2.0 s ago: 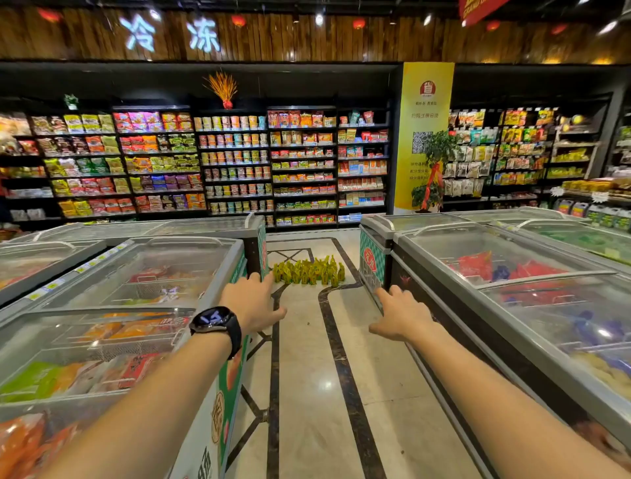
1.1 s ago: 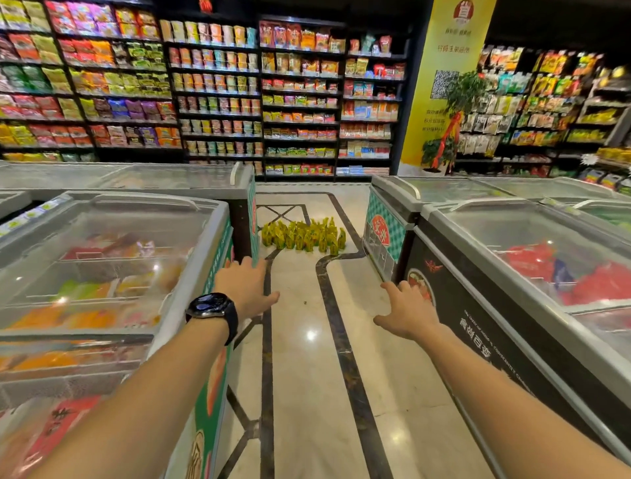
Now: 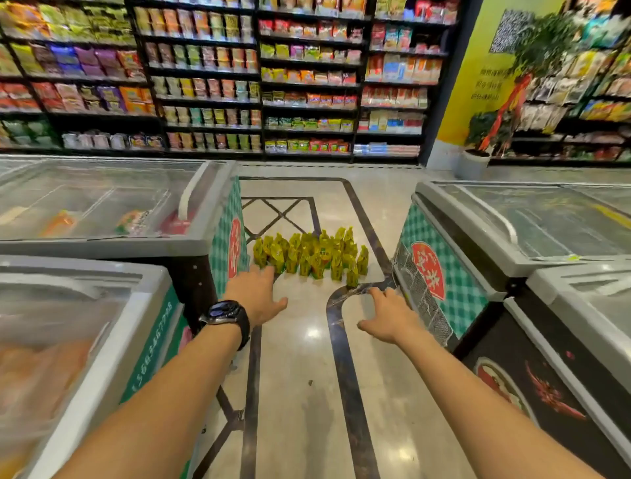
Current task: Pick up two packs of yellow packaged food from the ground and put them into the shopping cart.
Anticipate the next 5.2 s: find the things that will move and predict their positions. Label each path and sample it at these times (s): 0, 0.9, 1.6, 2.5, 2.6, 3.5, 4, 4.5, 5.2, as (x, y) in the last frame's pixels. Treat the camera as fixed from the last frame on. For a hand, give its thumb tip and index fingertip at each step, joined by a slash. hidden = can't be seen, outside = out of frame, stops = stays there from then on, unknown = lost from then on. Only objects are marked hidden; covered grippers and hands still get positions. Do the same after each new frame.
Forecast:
yellow soybean paste pouch: (317, 266) (317, 266) (317, 266) (304, 278) (304, 278) (322, 211) (350, 192) (401, 239) (553, 449)
yellow soybean paste pouch: hidden (317, 266) (317, 266) (320, 268) (320, 267) (348, 204) (371, 189) (398, 243) (522, 470)
left hand: (289, 297)/(270, 276) (290, 190)/(282, 183) (297, 242)/(306, 239) (306, 271)/(305, 266) (307, 271)/(307, 265) (325, 187)/(325, 200) (345, 162)/(354, 170) (400, 203)/(414, 217) (569, 400)/(594, 444)
right hand: (358, 322)/(371, 288) (320, 205)/(330, 198) (312, 257)/(322, 250) (318, 269)/(325, 263) (318, 269)/(324, 262) (345, 192)/(347, 203) (367, 171)/(378, 190) (398, 223)/(412, 243) (526, 432)/outside

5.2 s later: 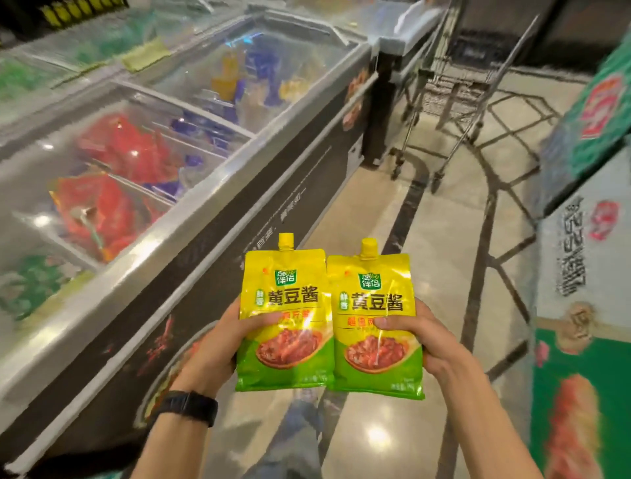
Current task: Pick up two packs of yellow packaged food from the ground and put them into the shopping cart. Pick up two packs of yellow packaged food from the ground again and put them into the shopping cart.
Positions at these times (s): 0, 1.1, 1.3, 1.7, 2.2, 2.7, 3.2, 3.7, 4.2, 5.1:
yellow soybean paste pouch: (285, 319) (441, 61) (455, 42) (485, 14) (490, 17) (459, 39) (435, 65) (437, 55) (443, 52) hidden
yellow soybean paste pouch: (374, 324) (483, 58) (493, 40) (516, 18) (515, 15) (498, 20) (455, 48) (443, 57) (455, 41) hidden
left hand: (286, 322)/(284, 296) (444, 58)/(430, 70) (458, 39)/(444, 56) (489, 13)/(472, 27) (481, 28)/(475, 21) (456, 48)/(445, 47) (430, 80)/(426, 76) (436, 67)/(422, 73) (458, 63)/(443, 67) (597, 73)/(613, 71)
right hand: (375, 334)/(365, 302) (480, 68)/(476, 84) (488, 50)/(487, 68) (512, 32)/(510, 37) (507, 30)/(509, 26) (490, 39)/(492, 32) (450, 63)/(451, 59) (443, 70)/(441, 67) (466, 65)/(453, 61) (553, 70)/(546, 61)

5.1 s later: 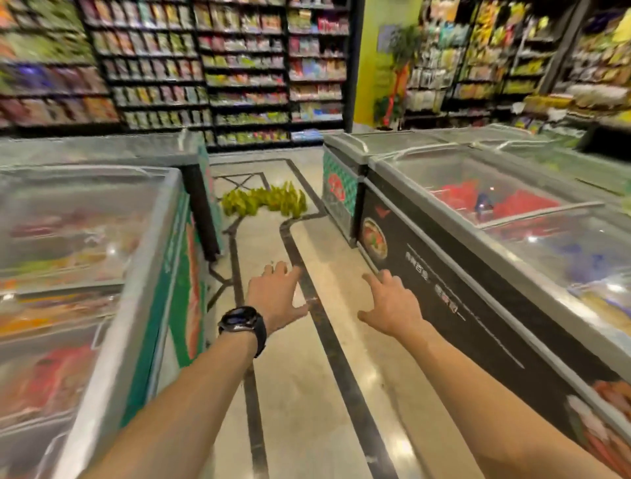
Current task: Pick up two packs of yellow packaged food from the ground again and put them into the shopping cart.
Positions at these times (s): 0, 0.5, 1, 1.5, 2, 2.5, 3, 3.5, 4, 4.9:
left hand: (311, 302)/(301, 266) (284, 216)/(272, 198) (249, 178)/(240, 166) (263, 154)/(258, 147) (265, 145)/(259, 140) (269, 142)/(267, 140) (281, 166)/(279, 165) (285, 203)/(287, 200) stops
right hand: (357, 312)/(364, 273) (320, 224)/(327, 206) (285, 183)/(291, 173) (286, 163)/(293, 156) (285, 151)/(290, 148) (286, 148)/(292, 147) (291, 171)/(297, 172) (290, 208)/(298, 206) (300, 210)/(306, 208) (297, 205)/(299, 205)

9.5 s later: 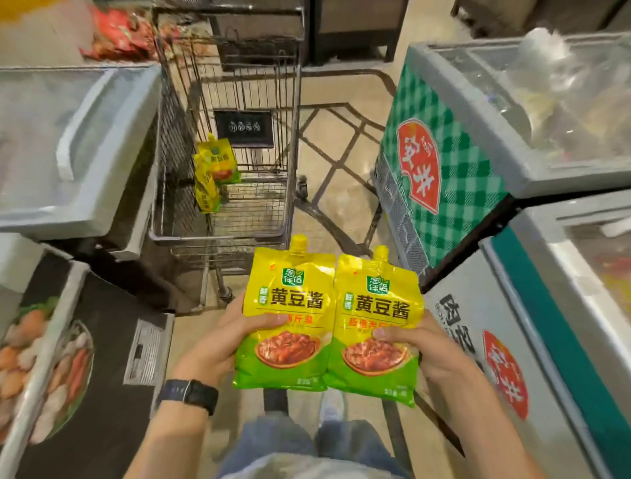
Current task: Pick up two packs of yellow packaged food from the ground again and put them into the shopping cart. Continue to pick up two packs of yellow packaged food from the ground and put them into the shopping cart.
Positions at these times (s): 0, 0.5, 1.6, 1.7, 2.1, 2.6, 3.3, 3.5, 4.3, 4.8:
yellow soybean paste pouch: (287, 319) (301, 170) (228, 148) (224, 152) (222, 164) (216, 169) (218, 160) (220, 151) hidden hidden
yellow soybean paste pouch: (376, 328) (364, 170) (246, 131) (244, 141) (242, 160) (238, 152) (245, 150) (241, 136) hidden hidden
left hand: (291, 327)/(287, 293) (303, 169)/(296, 164) (235, 149)/(212, 157) (232, 152)/(211, 162) (231, 175)/(217, 168) (223, 178)/(214, 172) (223, 166)/(207, 167) (226, 160)/(205, 165) (282, 224)/(257, 251) (484, 383)/(532, 460)
right hand: (377, 346)/(370, 313) (365, 169)/(361, 167) (247, 134)/(244, 129) (243, 143)/(242, 139) (244, 161)/(243, 159) (245, 150)/(243, 146) (247, 146)/(245, 143) (246, 135)/(231, 127) (248, 193)/(208, 204) (385, 342)/(383, 405)

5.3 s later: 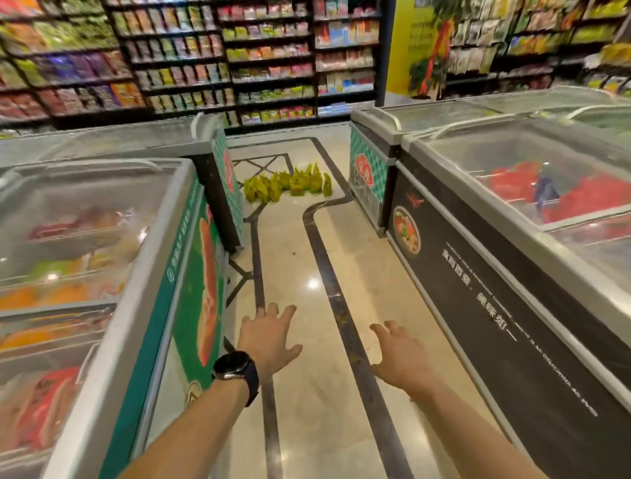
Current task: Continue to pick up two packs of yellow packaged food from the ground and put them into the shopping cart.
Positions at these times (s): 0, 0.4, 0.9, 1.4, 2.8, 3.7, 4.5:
left hand: (303, 341)/(293, 301) (292, 247)/(282, 226) (292, 179)/(287, 167) (297, 148)/(291, 141) (301, 132)/(296, 132) (296, 183)/(294, 180) (304, 186)/(302, 185)
right hand: (366, 366)/(371, 328) (339, 253)/(340, 230) (320, 190)/(326, 177) (323, 155)/(326, 147) (316, 132)/(320, 132) (322, 185)/(327, 184) (326, 184)/(328, 182)

